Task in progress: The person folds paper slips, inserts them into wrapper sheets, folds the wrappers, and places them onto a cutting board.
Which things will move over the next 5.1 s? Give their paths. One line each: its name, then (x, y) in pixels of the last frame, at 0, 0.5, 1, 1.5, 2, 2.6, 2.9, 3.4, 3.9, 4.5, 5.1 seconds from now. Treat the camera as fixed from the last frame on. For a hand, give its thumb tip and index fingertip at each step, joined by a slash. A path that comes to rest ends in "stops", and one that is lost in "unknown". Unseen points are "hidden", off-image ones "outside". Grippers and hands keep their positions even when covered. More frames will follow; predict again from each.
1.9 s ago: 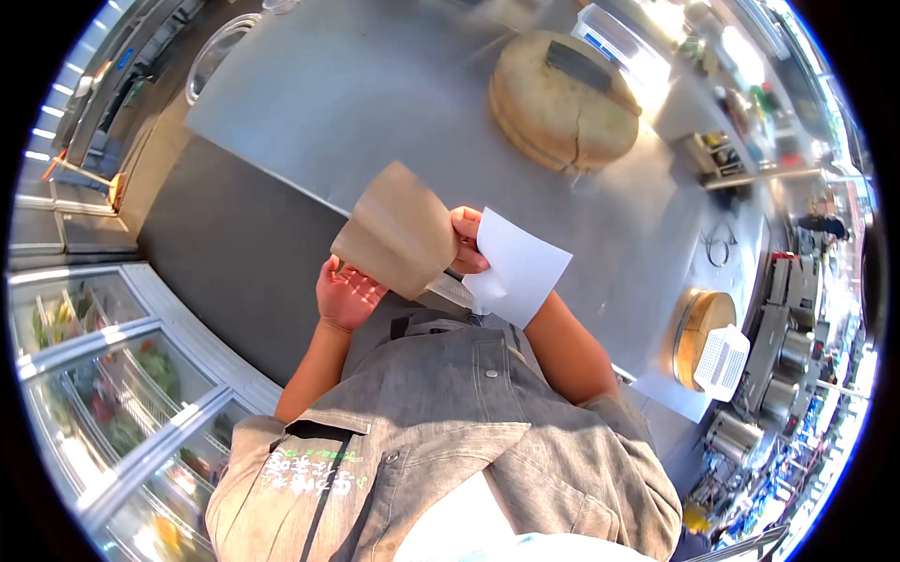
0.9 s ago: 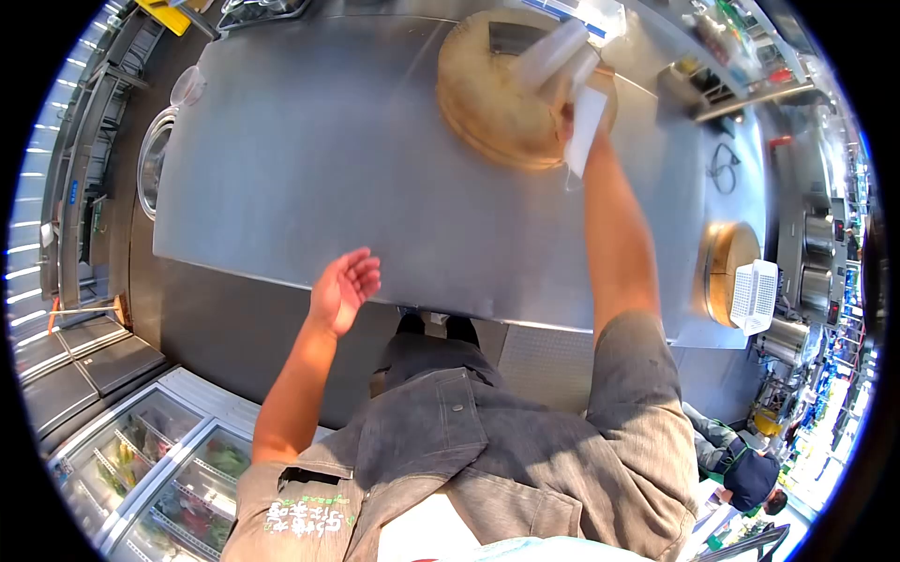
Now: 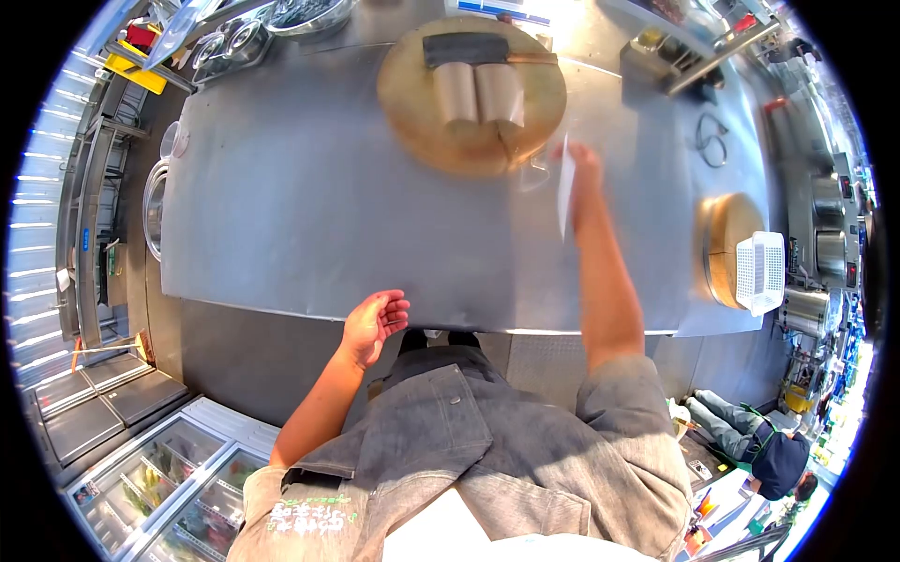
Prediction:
white paper slip with brown wrapper: (565, 187) (481, 324) (433, 435) (454, 498) (531, 519) (542, 515) (540, 512) (539, 497) (533, 511) (529, 514) (522, 527)
left hand: (384, 298)/(399, 296) (473, 363)/(466, 340) (399, 428)/(412, 421) (416, 507)/(427, 498) (502, 534)/(510, 529) (516, 534)/(523, 530) (513, 531)/(520, 527) unknown
right hand: (559, 160)/(551, 167) (506, 286)/(488, 297) (463, 445)/(454, 437) (485, 497)/(476, 494) (551, 508)/(542, 506) (560, 501)/(551, 498) (557, 500)/(549, 495) (554, 502)/(546, 496) (551, 501)/(541, 493) (546, 501)/(536, 497) (539, 501)/(526, 501)

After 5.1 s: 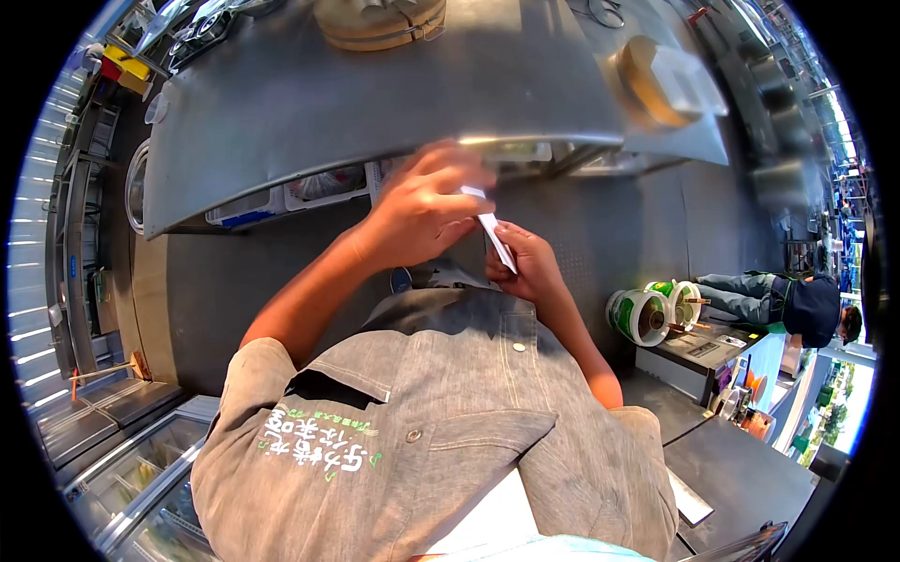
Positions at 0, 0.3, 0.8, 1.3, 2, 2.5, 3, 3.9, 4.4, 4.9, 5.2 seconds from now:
white paper slip with brown wrapper: (491, 230) (497, 201) (506, 232) (503, 233) (522, 222) (553, 252) (561, 248) (545, 245) (556, 241) (554, 234) (540, 210)
left hand: (470, 204)/(488, 184) (468, 187)/(470, 189) (469, 178)/(480, 185) (477, 179)/(490, 190) (519, 215)/(520, 215) (554, 222)/(555, 229) (552, 215)/(554, 229) (545, 199)/(552, 209) (555, 228)/(552, 246) (549, 217)/(551, 236) (548, 260)/(534, 274)
right hand: (508, 219)/(494, 227) (550, 207)/(522, 197) (528, 217)/(516, 208) (524, 219)/(510, 208) (528, 232)/(529, 243) (573, 247)/(560, 252) (580, 237)/(567, 252) (569, 231)/(551, 244) (576, 230)/(555, 252) (558, 246)/(534, 266) (557, 242)/(541, 265)

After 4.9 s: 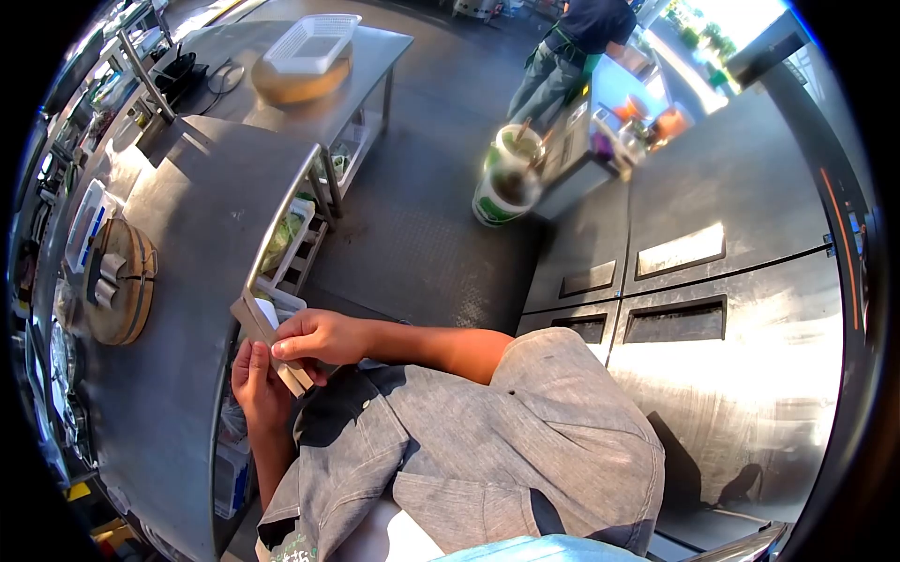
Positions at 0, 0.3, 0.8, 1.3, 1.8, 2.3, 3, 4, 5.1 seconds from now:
white paper slip with brown wrapper: (270, 341) (246, 343) (253, 347) (254, 349) (261, 351) (267, 347) (256, 352) (269, 341) (313, 113)
left hand: (254, 340)/(275, 340) (284, 360)/(298, 371) (258, 369)/(273, 383) (267, 369)/(269, 378) (250, 364)/(266, 376) (259, 352)/(267, 360) (244, 343)/(250, 354) (237, 323)/(258, 331) (301, 115)/(308, 120)
right hand: (276, 348)/(289, 371) (276, 343)/(294, 361) (274, 347)/(285, 367) (266, 356)/(285, 371) (265, 342)/(267, 360) (261, 343)/(277, 351) (253, 343)/(265, 346) (253, 318)/(265, 331) (320, 94)/(319, 111)

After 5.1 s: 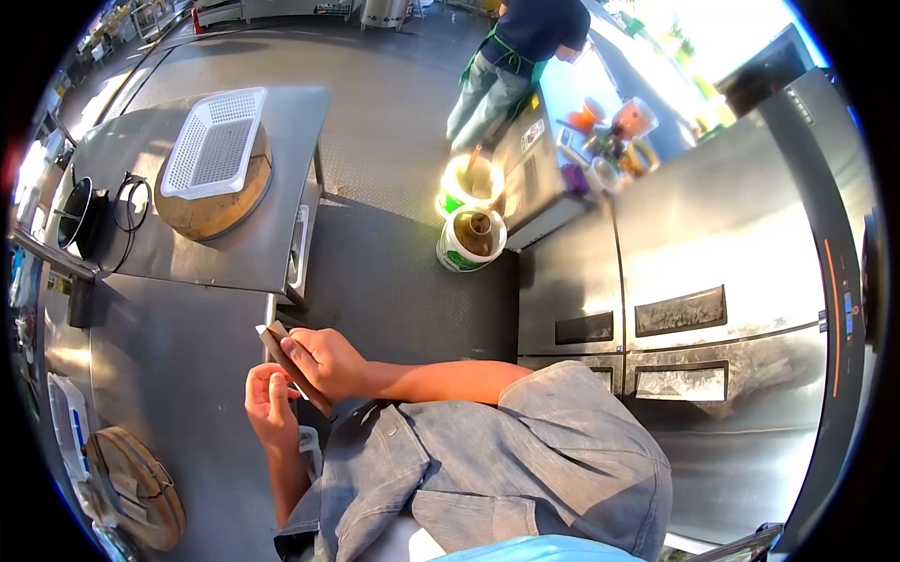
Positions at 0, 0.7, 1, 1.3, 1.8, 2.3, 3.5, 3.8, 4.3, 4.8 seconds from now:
white paper slip with brown wrapper: (295, 368) (212, 317) (214, 301) (254, 252) (242, 261) (308, 254) (291, 213) (259, 233) (244, 260) (251, 273)
white perforated plastic basket: (214, 143) (214, 143) (204, 159) (300, 145) (402, 202) (316, 229) hidden hidden hidden hidden
left hand: (277, 368)/(286, 362) (197, 323)/(202, 326) (195, 305)/(200, 305) (196, 274)/(202, 274) (221, 257)/(225, 258) (293, 245)/(296, 251) (287, 215)/(285, 218) (253, 231)/(260, 246) (235, 259)/(242, 273) (230, 263)/(248, 280)
right hand: (290, 337)/(297, 353) (237, 184)/(242, 156) (256, 192)/(255, 186) (315, 190)/(311, 183) (424, 241)/(425, 236) (336, 258)/(333, 256) (296, 208)/(297, 218) (260, 225)/(259, 237) (248, 252)/(245, 259) (251, 245)/(254, 269)

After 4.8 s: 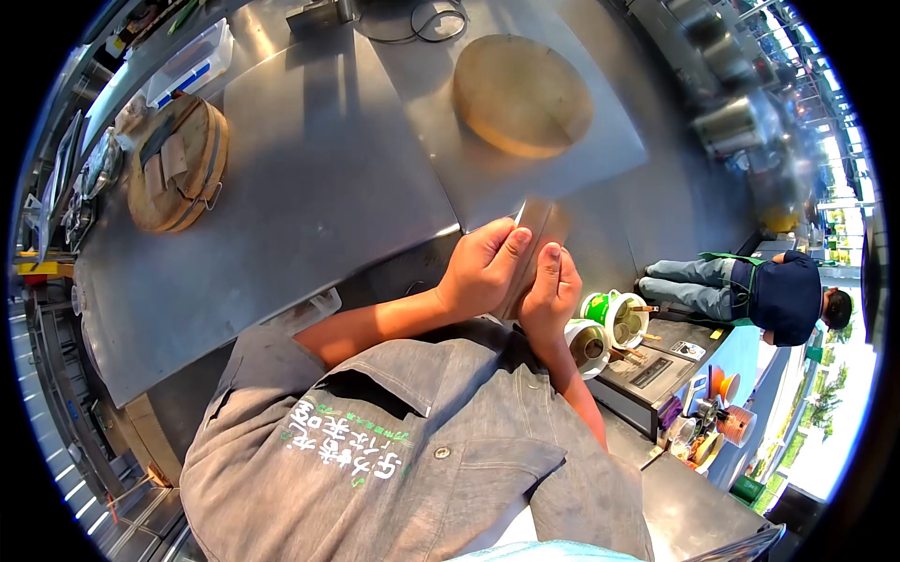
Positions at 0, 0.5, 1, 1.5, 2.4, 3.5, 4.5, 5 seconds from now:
white paper slip with brown wrapper: (526, 257) (527, 256) (527, 255) (520, 251) (526, 264) (522, 248) (532, 229) (539, 229)
left hand: (525, 231)/(514, 253) (518, 224)/(510, 247) (521, 211)/(520, 227) (524, 213)/(516, 226) (520, 202)/(514, 227) (500, 181)/(515, 204) (500, 213)/(498, 238) (507, 220)/(504, 238)
right hand: (553, 245)/(528, 254) (559, 244)/(534, 260) (547, 246)/(531, 255) (552, 232)/(538, 254) (580, 241)/(554, 246) (542, 258)/(527, 274) (559, 251)/(539, 254) (563, 243)/(542, 258)

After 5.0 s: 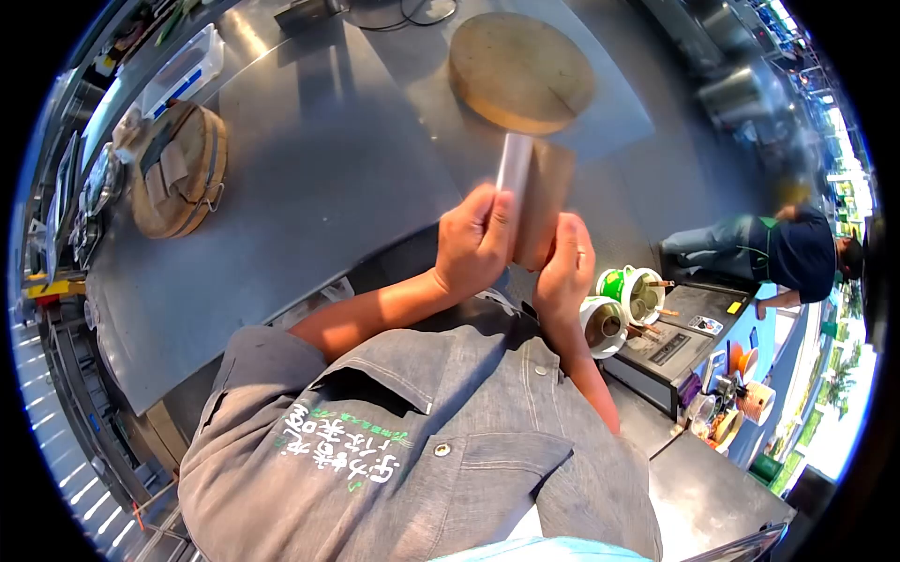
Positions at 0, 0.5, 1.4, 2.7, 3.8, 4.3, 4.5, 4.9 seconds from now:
white paper slip with brown wrapper: (532, 200) (529, 210) (547, 229) (563, 254) (554, 259) stops
left hand: (496, 194)/(496, 213) (494, 192)/(500, 219) (499, 201)/(502, 228) (492, 171)/(528, 212) (551, 211)/(554, 228) (512, 188)/(512, 220) stops
right hand: (559, 213)/(539, 230) (566, 216)/(551, 245) (597, 238)/(580, 266) (606, 271)/(596, 296) (593, 257)/(581, 264) (602, 250)/(584, 274) (607, 253)/(588, 280) (614, 262)/(597, 288)

